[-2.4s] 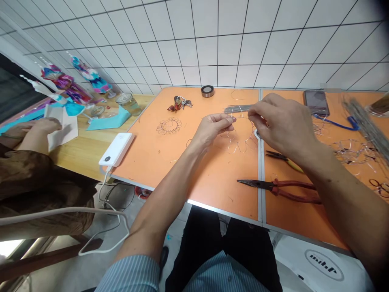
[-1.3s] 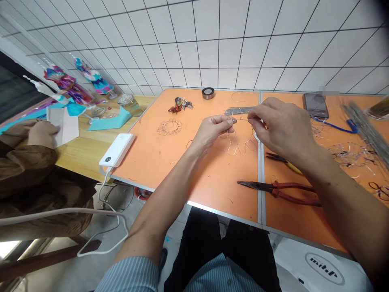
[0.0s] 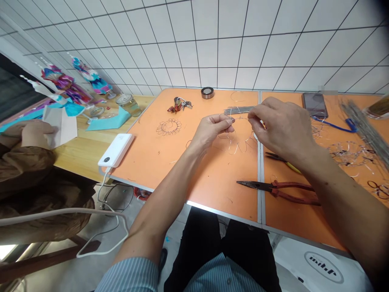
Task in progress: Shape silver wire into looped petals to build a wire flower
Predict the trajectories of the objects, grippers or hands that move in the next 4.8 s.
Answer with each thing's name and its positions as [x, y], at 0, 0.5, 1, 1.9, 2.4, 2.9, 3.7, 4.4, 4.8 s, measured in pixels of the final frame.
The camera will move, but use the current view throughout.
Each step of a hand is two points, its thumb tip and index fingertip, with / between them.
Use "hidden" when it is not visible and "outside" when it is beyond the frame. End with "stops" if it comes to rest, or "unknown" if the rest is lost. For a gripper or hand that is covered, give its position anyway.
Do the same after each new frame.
right hand: [256, 113]/[248, 120] [261, 113]/[254, 116] [252, 119]/[245, 122] [251, 120]/[248, 121] [250, 121]/[245, 122] [248, 120]/[242, 123] [251, 121]/[244, 125] [242, 114]/[246, 123] [227, 116]/[247, 118]

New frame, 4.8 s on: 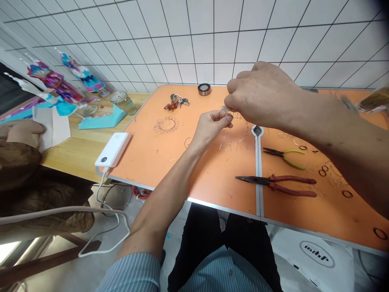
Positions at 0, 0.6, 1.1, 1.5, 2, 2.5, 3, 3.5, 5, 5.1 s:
left hand: [234, 115]/[230, 123] [230, 112]/[227, 120] [229, 111]/[227, 119] [227, 110]/[224, 117] [226, 109]/[227, 112] [227, 108]/[226, 112] [230, 111]/[227, 117] [229, 113]/[226, 119] [228, 117]/[227, 123] [228, 117]/[226, 123]
right hand: [225, 113]/[245, 114] [246, 94]/[242, 104] [249, 108]/[244, 112] [242, 115]/[239, 121] [243, 109]/[239, 113] [243, 107]/[239, 111] [239, 111]/[235, 113] [246, 108]/[242, 114] [233, 109]/[239, 113] [232, 108]/[236, 112]

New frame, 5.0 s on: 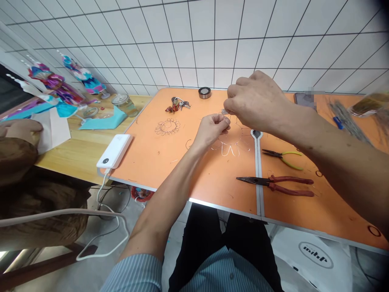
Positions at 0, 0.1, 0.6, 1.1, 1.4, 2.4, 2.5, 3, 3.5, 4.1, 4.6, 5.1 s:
left hand: [229, 120]/[228, 125] [229, 120]/[227, 125] [232, 120]/[229, 126] [241, 122]/[232, 127] [236, 121]/[231, 126] [229, 118]/[227, 122] [229, 117]/[227, 122] [230, 119]/[228, 123] [229, 118]/[227, 123] [228, 117]/[226, 122] [228, 117]/[226, 122] [231, 119]/[228, 123]
right hand: [234, 112]/[240, 116] [233, 111]/[237, 115] [238, 108]/[234, 111] [233, 116]/[235, 120] [226, 111]/[230, 115] [244, 110]/[243, 112] [245, 110]/[242, 113] [244, 99]/[229, 96] [249, 101]/[234, 103] [255, 119]/[240, 122] [253, 118]/[238, 120] [239, 102]/[231, 110]

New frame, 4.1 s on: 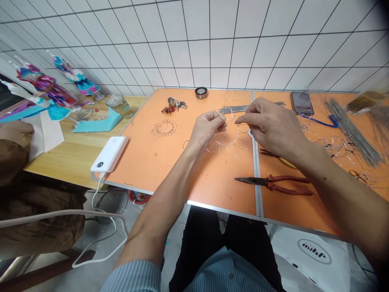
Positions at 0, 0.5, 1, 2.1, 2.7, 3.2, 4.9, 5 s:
right hand: [252, 119]/[237, 122] [250, 118]/[235, 119] [236, 101]/[228, 110] [221, 114]/[232, 118] [227, 111]/[235, 119] [230, 109]/[236, 118] unknown

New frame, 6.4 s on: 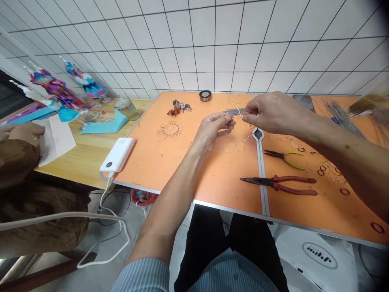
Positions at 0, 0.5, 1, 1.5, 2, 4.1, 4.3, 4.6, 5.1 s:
right hand: [243, 118]/[248, 124] [243, 117]/[247, 122] [238, 109]/[240, 113] [238, 114]/[236, 120] [237, 115]/[232, 119] [244, 114]/[249, 121] [237, 116]/[247, 122] unknown

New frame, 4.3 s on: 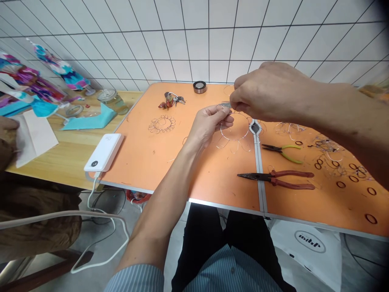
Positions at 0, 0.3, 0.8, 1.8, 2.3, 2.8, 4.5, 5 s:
silver wire flower: [235, 127] [234, 127] [233, 129] [240, 130] [241, 131] [241, 132] [237, 135] [238, 144]
yellow-handled pliers: [281, 149] [281, 149] [281, 149] [281, 149] [281, 149] [281, 149] [289, 132] [255, 115]
left hand: [235, 105]/[228, 114] [235, 104]/[227, 115] [235, 107]/[227, 118] [239, 114]/[231, 119] [238, 117]/[231, 123] [243, 119]/[231, 123] [231, 120]/[227, 123] [231, 133]/[232, 135]

